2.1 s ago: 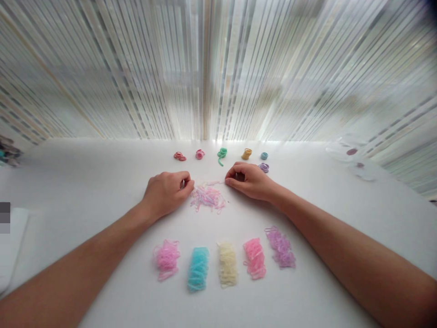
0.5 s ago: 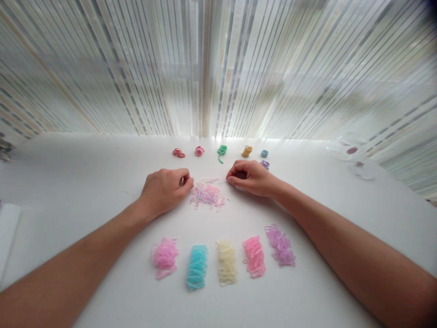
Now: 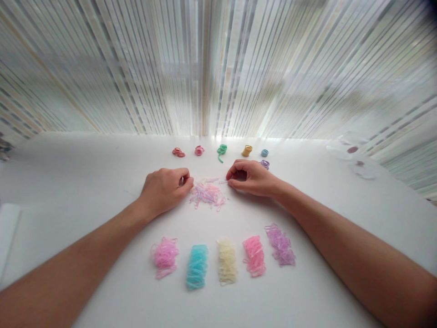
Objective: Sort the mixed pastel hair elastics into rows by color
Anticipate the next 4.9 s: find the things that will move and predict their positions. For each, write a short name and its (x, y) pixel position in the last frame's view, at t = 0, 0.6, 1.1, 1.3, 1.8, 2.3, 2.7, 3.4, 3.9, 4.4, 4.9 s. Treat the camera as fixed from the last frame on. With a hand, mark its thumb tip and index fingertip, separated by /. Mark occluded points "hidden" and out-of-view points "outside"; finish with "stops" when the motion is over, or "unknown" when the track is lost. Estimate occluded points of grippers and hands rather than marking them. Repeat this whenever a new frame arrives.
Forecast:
light purple hair elastic: (223, 182) (223, 182) (223, 181) (223, 180) (223, 177) (230, 172) (249, 190) (275, 222) (273, 225) hidden hidden
right hand: (231, 183)/(229, 182) (230, 182)/(230, 184) (229, 181)/(229, 182) (228, 180)/(229, 181) (227, 176)/(228, 178) (234, 171)/(235, 174) (257, 189)/(257, 194) (284, 223)/(286, 229) (280, 223)/(280, 228) (281, 211)/(281, 216) (229, 170)/(229, 171)

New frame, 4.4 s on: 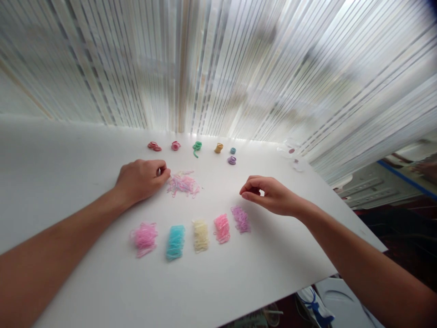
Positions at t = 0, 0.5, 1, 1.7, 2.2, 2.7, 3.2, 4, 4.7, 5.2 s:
right hand: (242, 195)/(243, 199) (203, 164)/(203, 165) (195, 173)/(194, 174) (195, 171)/(195, 173) (195, 171)/(196, 174) (196, 168)/(196, 172) (195, 168)/(198, 172) (196, 173)/(196, 174) (195, 165)/(206, 175) (196, 165)/(202, 170)

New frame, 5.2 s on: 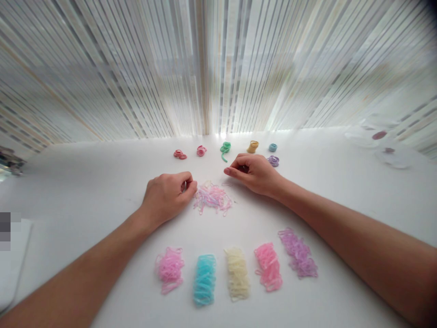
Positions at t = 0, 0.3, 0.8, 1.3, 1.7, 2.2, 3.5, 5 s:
pale pink hair elastic: hidden hidden (227, 177) (229, 177) (227, 177) (218, 189) (173, 258) hidden
left hand: (194, 183)/(187, 192) (194, 183)/(187, 192) (193, 183)/(187, 192) (194, 183)/(190, 191) (194, 183)/(190, 191) (194, 182)/(192, 189) (195, 184)/(196, 187) (193, 182)/(189, 190)
right hand: (225, 171)/(233, 177) (233, 165)/(238, 173) (235, 179)/(235, 178) (232, 178)/(236, 179) (231, 178)/(235, 179) (226, 189)/(228, 192) (184, 256)/(181, 264) (233, 187)/(232, 184)

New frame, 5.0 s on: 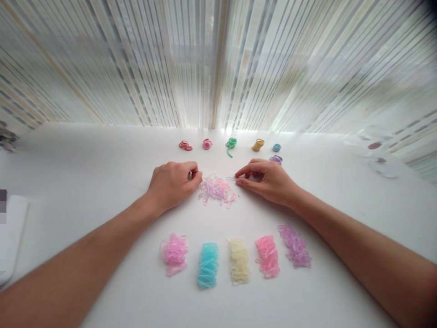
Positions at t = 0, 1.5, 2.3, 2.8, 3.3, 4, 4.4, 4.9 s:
light purple hair elastic: (231, 179) hidden (288, 221) (288, 226) hidden hidden hidden hidden

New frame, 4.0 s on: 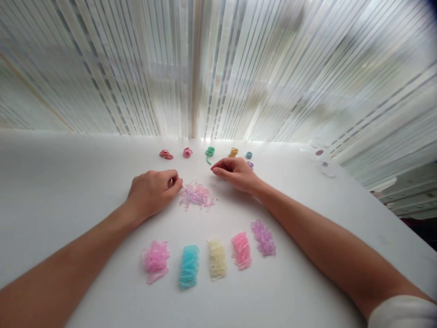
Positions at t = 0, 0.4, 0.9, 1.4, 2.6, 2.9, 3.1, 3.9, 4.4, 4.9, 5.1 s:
light purple hair elastic: hidden hidden hidden hidden (203, 186) (205, 186) (203, 185) (205, 183) (214, 178) (239, 196) (241, 200)
right hand: (212, 172)/(212, 174) (211, 180)/(208, 180) (205, 186)/(202, 188) (204, 187)/(202, 187) (207, 186)/(209, 188) (208, 185)/(209, 187) (209, 184)/(208, 185) (209, 182)/(208, 183) (216, 175)/(218, 178) (243, 195)/(245, 199) (244, 197)/(246, 202)

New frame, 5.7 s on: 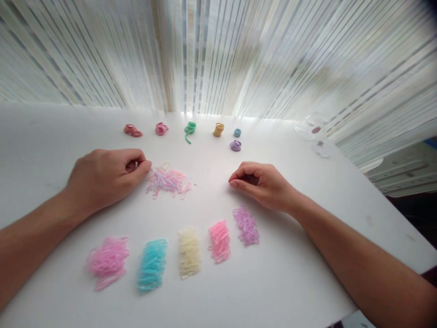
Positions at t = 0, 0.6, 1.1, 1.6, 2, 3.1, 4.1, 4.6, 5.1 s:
light purple hair elastic: (227, 186) (237, 203) (238, 211) (238, 211) hidden hidden hidden hidden hidden
right hand: (230, 185)/(231, 186) (243, 203)/(246, 204) (245, 209)/(247, 211) (248, 211)/(249, 213) (244, 179)/(244, 186) stops

